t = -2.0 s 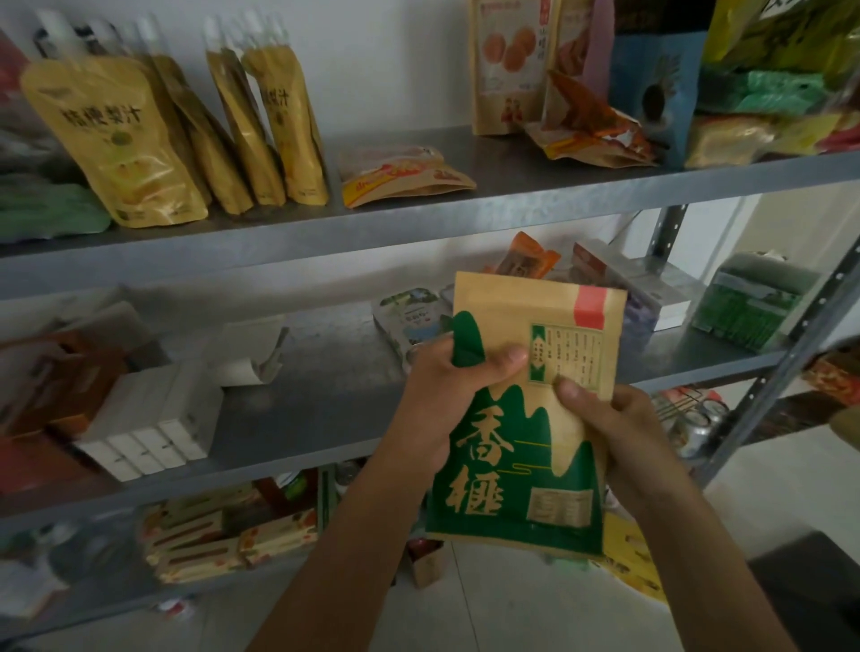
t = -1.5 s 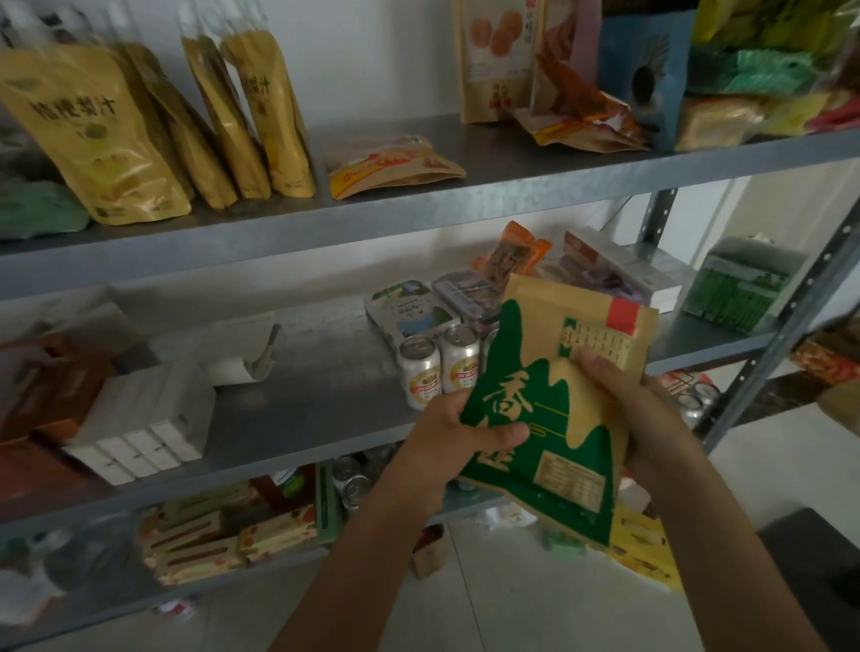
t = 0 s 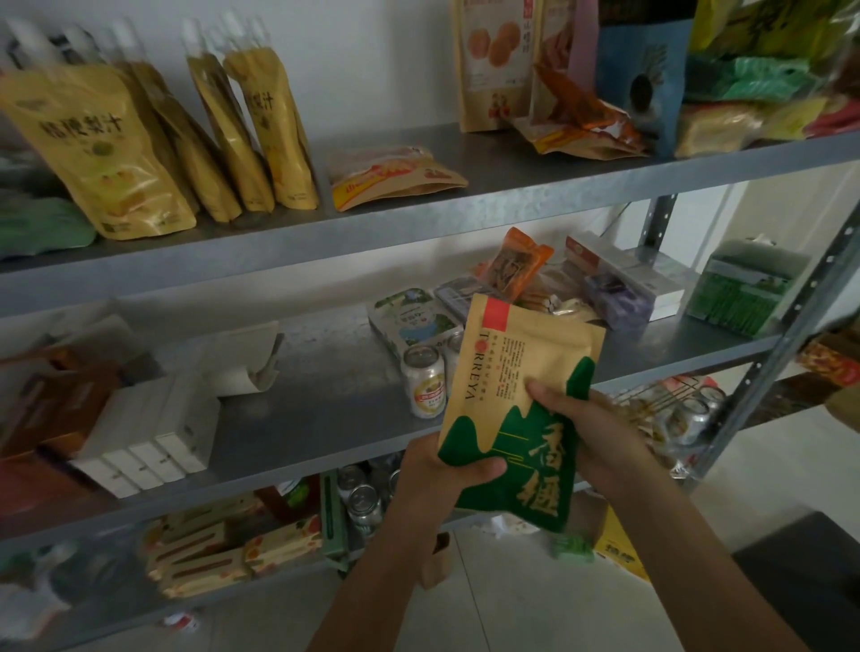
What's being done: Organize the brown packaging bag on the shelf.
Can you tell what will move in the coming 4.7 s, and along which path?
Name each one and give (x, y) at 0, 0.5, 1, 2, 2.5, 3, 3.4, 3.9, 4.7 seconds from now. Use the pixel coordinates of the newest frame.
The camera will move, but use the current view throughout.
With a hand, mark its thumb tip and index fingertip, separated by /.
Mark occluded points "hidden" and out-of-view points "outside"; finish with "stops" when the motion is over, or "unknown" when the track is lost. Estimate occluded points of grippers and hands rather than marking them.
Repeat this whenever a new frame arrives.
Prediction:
brown and green snack bag: (521, 407) (554, 368) (488, 340) (391, 144) (383, 130) (413, 113) (429, 124) stops
brown hawthorn cake bag with yellow stripe: (571, 140) (571, 140) (571, 140) (571, 140) (571, 140) (587, 134) (570, 128) (506, 91) (521, 107)
left hand: (501, 466)/(493, 438) (505, 478)/(502, 388) (468, 398)/(460, 386) (404, 231)/(359, 171) (401, 229)/(353, 171) (431, 165)/(402, 144) stops
right hand: (525, 389)/(517, 378) (549, 379)/(548, 353) (526, 354)/(541, 328) (422, 134)/(421, 129) (392, 138)/(373, 125) (528, 162)/(522, 118) (544, 141)/(539, 121) (537, 37)/outside (547, 92)/(538, 36)

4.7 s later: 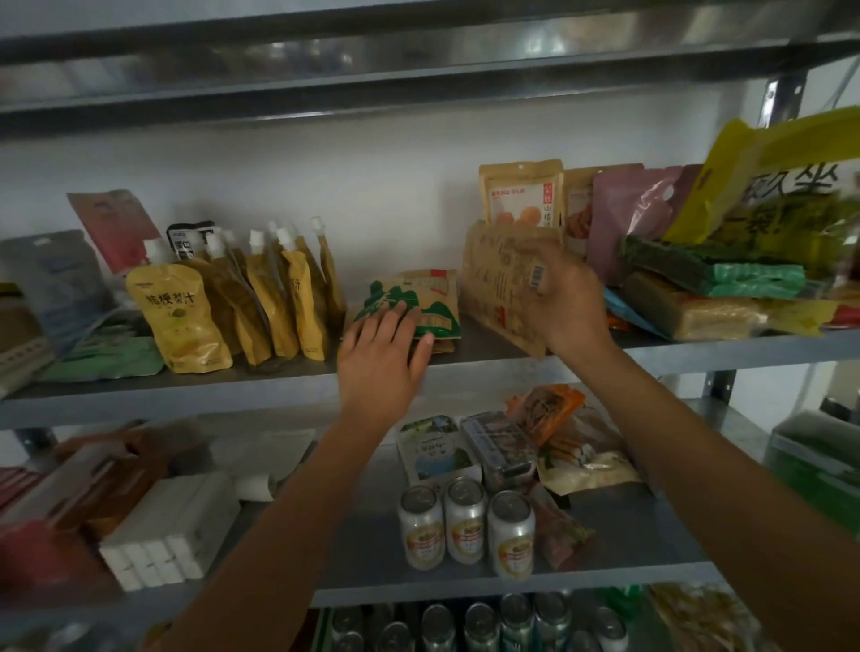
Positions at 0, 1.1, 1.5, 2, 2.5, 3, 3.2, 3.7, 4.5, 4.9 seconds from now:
brown hawthorn cake bag with yellow stripe: (513, 286) (492, 317) (532, 362) (552, 401) (573, 414) (500, 431) (508, 414) (454, 348) (438, 318) (446, 320)
black and blue snack bag: (629, 312) (629, 312) (629, 312) (629, 312) (629, 312) (629, 312) (629, 312) (629, 312) (573, 265) (608, 242)
left hand: (423, 331)/(409, 312) (497, 356)/(476, 314) (539, 370)/(526, 352) (578, 398)/(565, 376) (601, 398)/(531, 366) (544, 415)/(554, 398) (551, 412)/(541, 398) (495, 388)/(475, 365) (446, 287)/(441, 265) (468, 306)/(472, 300)
right hand: (529, 282)/(518, 241) (557, 387)/(545, 365) (573, 426)/(567, 407) (591, 496)/(587, 466) (609, 495)/(612, 471) (595, 510)/(592, 416) (598, 508)/(572, 457) (613, 339)/(615, 333) (595, 297)/(601, 273) (634, 279)/(632, 292)

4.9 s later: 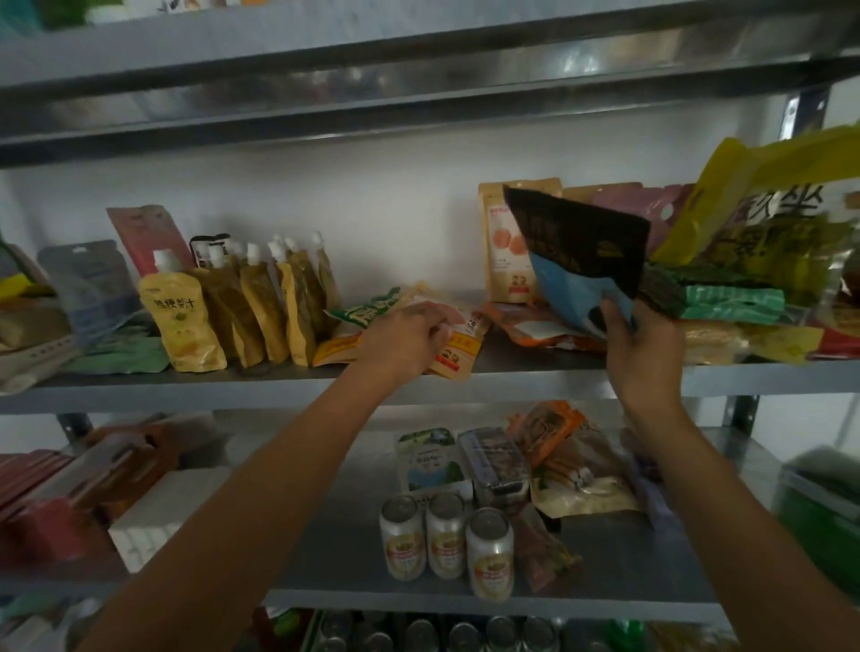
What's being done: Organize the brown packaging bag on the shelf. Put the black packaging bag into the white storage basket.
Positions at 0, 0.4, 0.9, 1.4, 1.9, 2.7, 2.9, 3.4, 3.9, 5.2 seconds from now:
black and blue snack bag: (580, 262) (658, 328) (580, 511) (548, 526) (508, 599) outside outside outside outside outside
left hand: (447, 320)/(455, 315) (522, 342)/(489, 285) (522, 458)/(520, 453) (543, 530)/(496, 543) (517, 646)/(523, 625) outside outside outside outside outside
right hand: (606, 299)/(607, 312) (666, 373)/(671, 370) (614, 538)/(615, 527) (581, 499)/(548, 554) (543, 589)/(548, 629) outside outside outside outside unknown

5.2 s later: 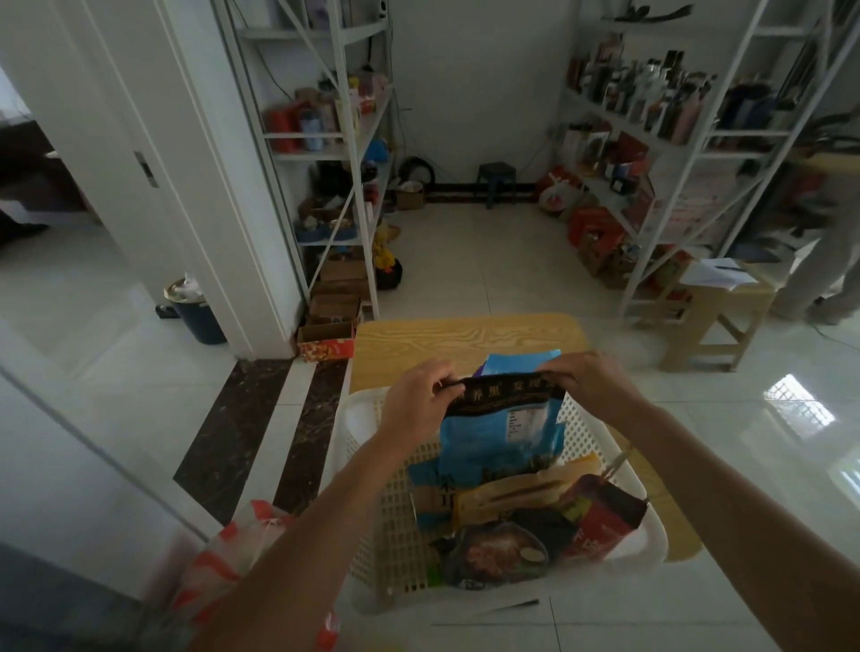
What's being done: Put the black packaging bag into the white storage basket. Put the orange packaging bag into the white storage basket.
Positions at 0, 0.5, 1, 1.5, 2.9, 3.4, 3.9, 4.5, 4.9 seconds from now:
black and blue snack bag: (500, 428) (504, 456) (505, 460) (502, 451) stops
left hand: (462, 385)/(456, 389) (463, 431)/(455, 434) (479, 465)/(467, 458) outside unknown
right hand: (546, 375)/(532, 378) (545, 415)/(529, 418) (553, 447)/(544, 434) outside unknown

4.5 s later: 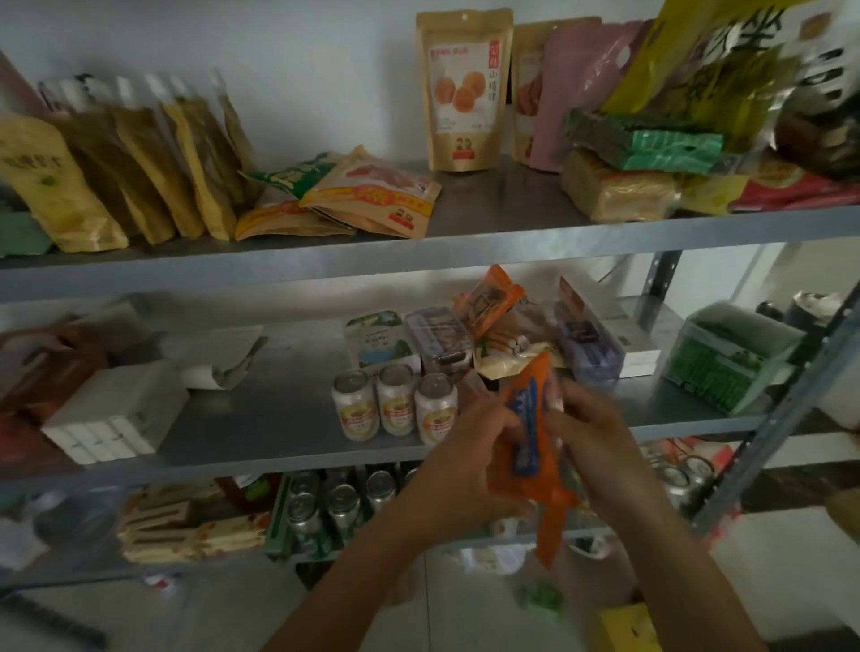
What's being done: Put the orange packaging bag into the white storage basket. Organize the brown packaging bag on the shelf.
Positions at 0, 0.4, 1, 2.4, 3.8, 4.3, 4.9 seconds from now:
orange snack bag with blue label: (531, 437) (602, 480) (749, 493) outside outside hidden hidden
left hand: (541, 495)/(525, 445) (563, 459)/(569, 445) (676, 480)/(697, 455) outside outside (740, 401)/(692, 339) (520, 297)/(488, 224)
right hand: (531, 410)/(527, 417) (609, 446)/(648, 463) (788, 461)/(814, 478) outside outside (778, 410)/(754, 363) (552, 260)/(545, 204)

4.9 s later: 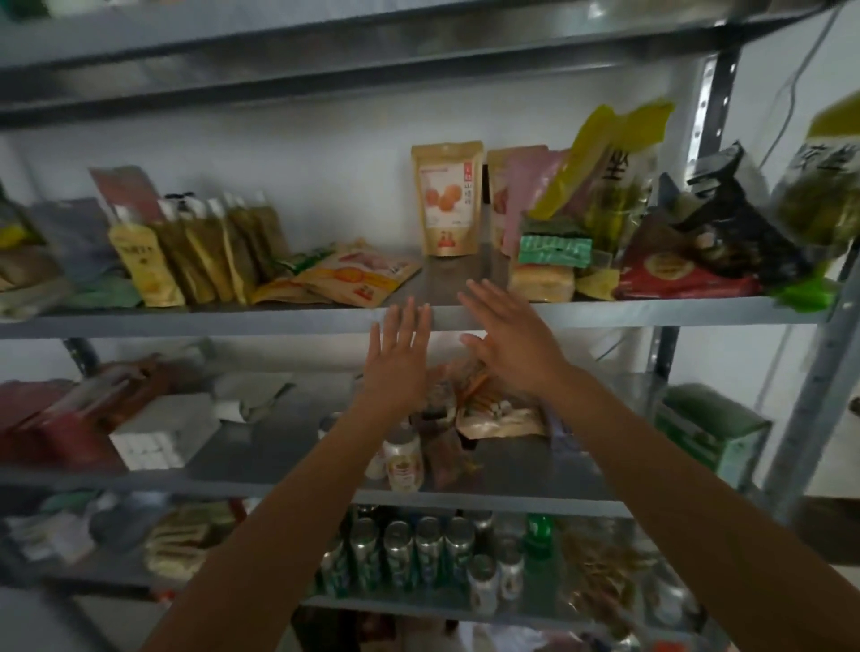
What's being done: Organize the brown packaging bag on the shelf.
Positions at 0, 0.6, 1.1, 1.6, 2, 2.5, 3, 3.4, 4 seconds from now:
brown pouch picturing three hawthorn balls: (449, 199) (449, 199) (449, 199) (448, 200) (456, 201) (454, 200) (434, 183) (482, 296) (467, 429)
left hand: (448, 359)/(423, 300) (389, 263)/(389, 227) (390, 272)/(391, 256) (389, 270)/(391, 248) (389, 268)/(390, 242) (389, 268)/(389, 244) (388, 270)/(379, 227) (432, 349)/(392, 297) (453, 439)/(450, 419)
right hand: (461, 330)/(463, 287) (417, 292)/(451, 303) (402, 272)/(440, 256) (413, 241)/(468, 225) (432, 244)/(471, 224) (437, 239)/(460, 218) (410, 248)/(430, 211) (459, 365)/(477, 328) (541, 407)/(530, 438)

